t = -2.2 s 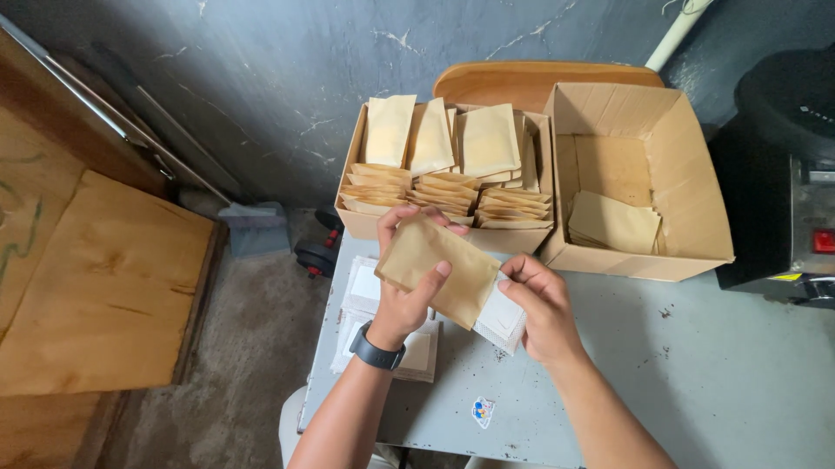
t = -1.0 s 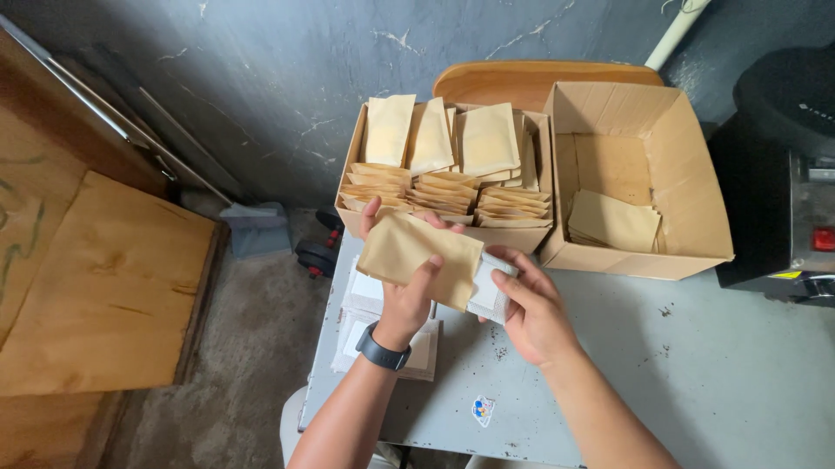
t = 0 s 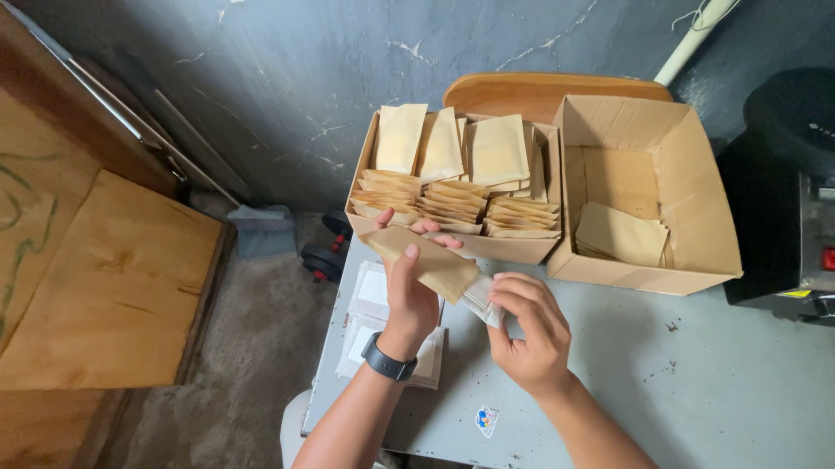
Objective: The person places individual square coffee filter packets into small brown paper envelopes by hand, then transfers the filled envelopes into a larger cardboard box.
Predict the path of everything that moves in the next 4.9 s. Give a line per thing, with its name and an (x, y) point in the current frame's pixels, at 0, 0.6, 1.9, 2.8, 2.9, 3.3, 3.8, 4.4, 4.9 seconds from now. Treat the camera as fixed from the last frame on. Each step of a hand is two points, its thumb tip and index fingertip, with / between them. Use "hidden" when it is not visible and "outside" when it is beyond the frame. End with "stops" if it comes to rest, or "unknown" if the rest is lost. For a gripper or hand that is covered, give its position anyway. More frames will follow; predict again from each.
brown paper envelope: (424, 263) (428, 266) (420, 275) (419, 274) (418, 274) (424, 278) (435, 281) stops
white coffee filter packet: (483, 298) (468, 306) (446, 324) (444, 328) (443, 328) hidden hidden hidden hidden
left hand: (413, 246)/(395, 214) (412, 252)/(401, 219) (397, 254)/(397, 218) (398, 254)/(403, 221) (398, 252)/(403, 220) (409, 261)/(410, 224) (428, 265)/(428, 219) (421, 262)/(429, 225) (420, 256)/(422, 204)
right hand: (497, 301)/(492, 299) (483, 306)/(474, 298) (466, 317)/(456, 311) (469, 320)/(456, 315) (466, 320)/(456, 315) (468, 314)/(460, 312) (477, 314)/(477, 316) (475, 319)/(472, 321) (487, 318)/(467, 311)

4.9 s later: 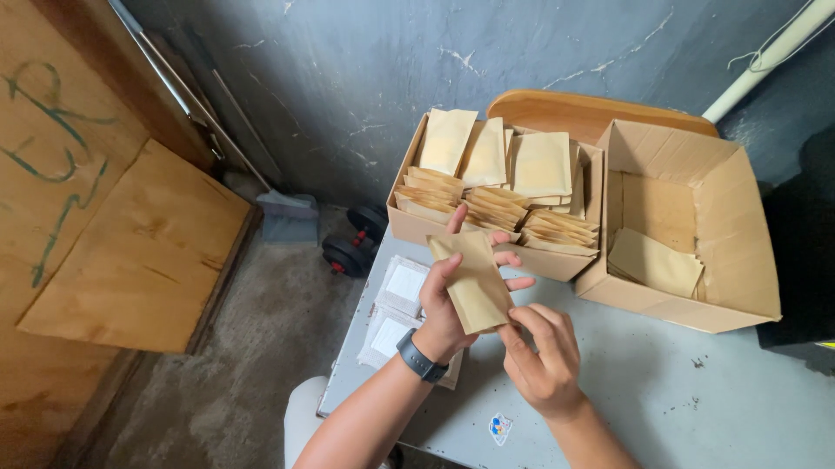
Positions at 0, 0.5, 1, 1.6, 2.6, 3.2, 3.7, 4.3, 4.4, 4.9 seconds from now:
brown paper envelope: (472, 281) (476, 282) (477, 285) (486, 284) (490, 290) (492, 292) (576, 276) (551, 287) (550, 287) (538, 302)
left hand: (461, 257)/(467, 208) (468, 265)/(477, 228) (475, 267)/(480, 230) (468, 248)/(493, 232) (485, 270)/(493, 238) (485, 268)/(495, 239) (553, 315)/(561, 294) (548, 310)/(550, 297) (548, 299)/(551, 296) (539, 283)/(543, 287)
right hand: (520, 327)/(500, 318) (510, 311)/(508, 320) (508, 319)/(504, 319) (515, 313)/(505, 309) (542, 320)/(517, 321) (529, 313)/(522, 321) (604, 294)/(652, 287) (568, 288)/(585, 270) (570, 288)/(567, 277) (563, 291)/(552, 286)

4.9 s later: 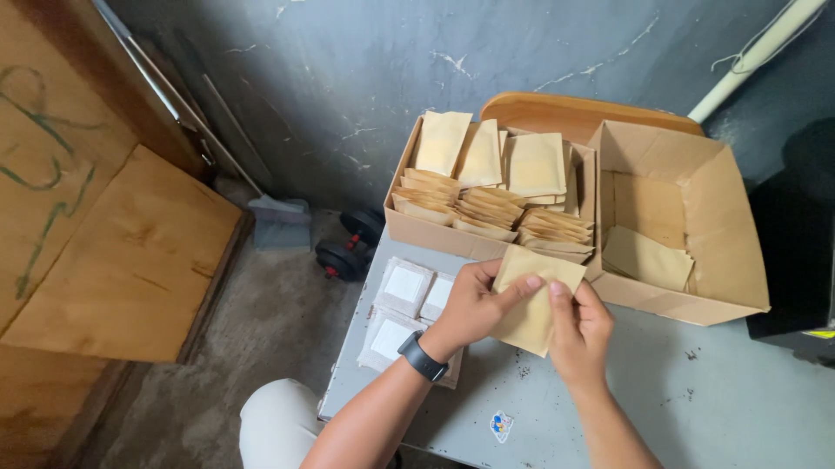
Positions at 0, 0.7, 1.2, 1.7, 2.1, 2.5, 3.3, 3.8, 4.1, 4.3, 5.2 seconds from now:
brown paper envelope: (535, 298) (524, 282) (586, 213) (538, 161) stops
left hand: (536, 280)/(539, 283) (506, 254)/(504, 281) (462, 228)/(474, 251) (477, 231)/(487, 254) (487, 237)/(491, 268) (486, 240)/(487, 273) (510, 257)/(507, 288) (520, 266)/(516, 296) (506, 255)/(503, 286) (462, 224)/(470, 247) (415, 209)/(422, 226)
right hand: (559, 287)/(547, 282) (535, 287)/(526, 293) (614, 221)/(623, 195) (554, 158)/(558, 143) (341, 424)/(341, 411) (356, 446)/(345, 430) (363, 436)/(347, 431) (355, 441)/(348, 429) (413, 411)/(399, 397) (591, 284)/(571, 276) (646, 272)/(677, 277)

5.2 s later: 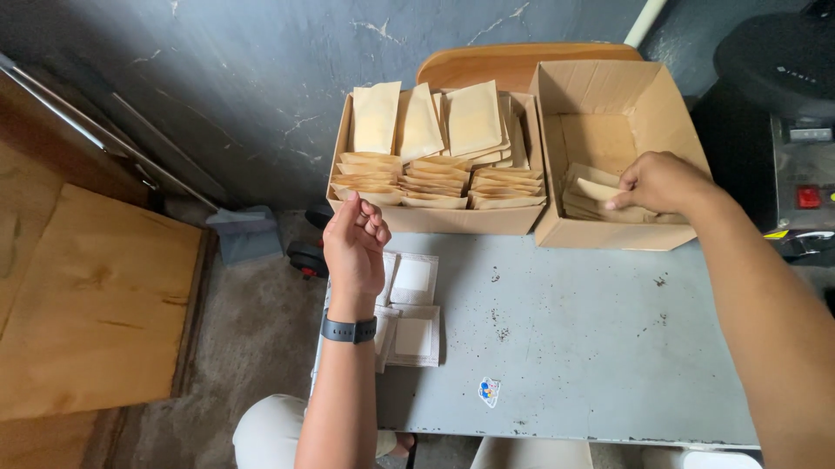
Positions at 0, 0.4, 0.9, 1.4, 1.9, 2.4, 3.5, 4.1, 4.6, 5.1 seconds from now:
brown paper envelope: (608, 194) (634, 126) (442, 220) (401, 186) (412, 186) (417, 188) (416, 187) (417, 188) (421, 191) (460, 229)
stack of empty brown envelopes: (603, 207) (603, 207) (603, 207) (603, 207) (589, 189) (594, 194) (612, 193) (597, 191) (600, 195) (596, 200)
left hand: (355, 194)/(366, 211) (362, 195)/(375, 213) (410, 220)/(408, 211) (386, 204)/(387, 199) (391, 205)/(389, 201) (393, 206)/(390, 198) (391, 205)/(389, 200) (392, 206)/(390, 199) (396, 206)/(396, 200) (431, 223)/(429, 221)
right hand: (604, 209)/(634, 208) (661, 130)/(662, 124) (470, 222)/(481, 232) (578, 179)/(576, 172) (609, 217)/(593, 186) (612, 227)/(588, 185) (615, 195)/(636, 208) (608, 228)/(601, 184) (603, 226)/(605, 195) (531, 191)/(523, 174)

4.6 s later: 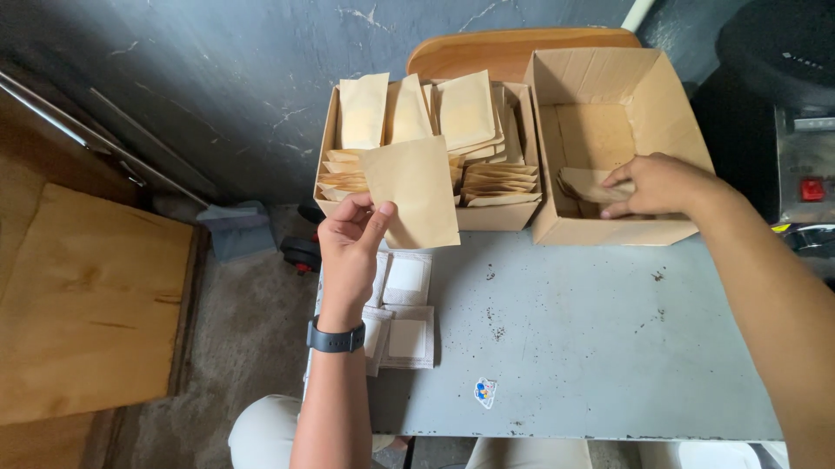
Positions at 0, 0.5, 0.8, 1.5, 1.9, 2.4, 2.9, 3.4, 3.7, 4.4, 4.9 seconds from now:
brown paper envelope: (412, 193) (456, 231) (429, 212) (412, 226) (416, 221) (400, 213) (369, 232) (354, 233) (338, 233) (277, 237) (281, 234)
white coffee filter packet: (373, 336) (373, 336) (373, 336) (373, 336) (373, 336) (373, 336) (373, 336) (373, 336) (373, 336) (370, 333) (390, 280)
left hand: (388, 206)/(388, 199) (425, 223)/(423, 220) (405, 203)/(381, 198) (417, 221)/(413, 228) (420, 222)/(413, 231) (409, 220)/(408, 227) (322, 211)/(339, 170) (346, 218)/(333, 165) (334, 210)/(319, 170) (243, 223)/(231, 194) (244, 220)/(239, 185)
right hand: (602, 219)/(604, 187) (529, 188)/(520, 170) (457, 207)/(448, 196) (424, 249)/(405, 226) (438, 207)/(427, 202) (430, 222)/(404, 207) (407, 255)/(402, 266) (391, 279)/(404, 281) (380, 293)/(376, 277) (378, 348)/(386, 323) (398, 278)/(397, 257)

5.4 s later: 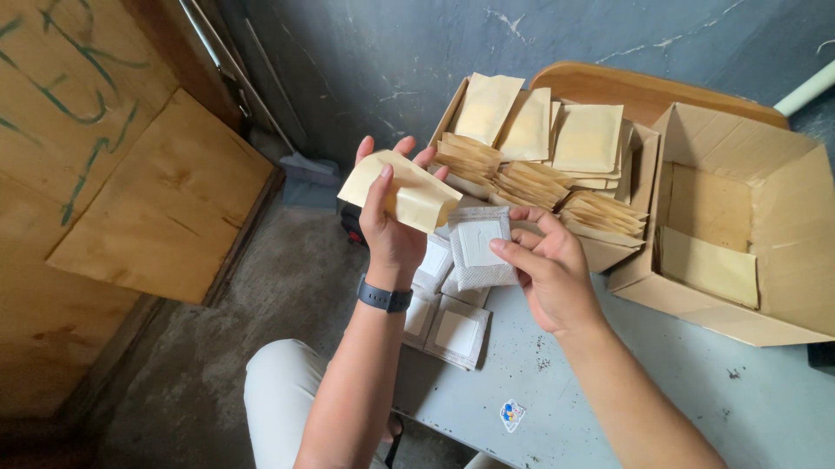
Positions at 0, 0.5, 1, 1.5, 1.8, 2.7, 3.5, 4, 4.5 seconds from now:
brown paper envelope: (402, 191) (422, 193) (443, 201) (444, 202) (446, 205) (441, 201) (448, 202) stops
white coffee filter packet: (481, 248) (489, 252) (507, 264) (509, 262) (507, 265) (511, 260) (509, 263) (507, 270) (510, 262)
left hand: (387, 169)/(367, 136) (421, 180)/(387, 127) (453, 196)/(407, 141) (457, 201)/(404, 141) (471, 209)/(414, 139) (467, 202)/(405, 140) (478, 212)/(413, 140) (481, 220)/(428, 143) (459, 206)/(423, 144)
right hand: (493, 241)/(509, 213) (498, 231)/(502, 218) (506, 221)/(509, 219) (503, 226)/(514, 220) (500, 229)/(516, 217) (509, 221)/(513, 218) (501, 227)/(507, 220) (498, 235)/(515, 219) (506, 235)/(533, 216)

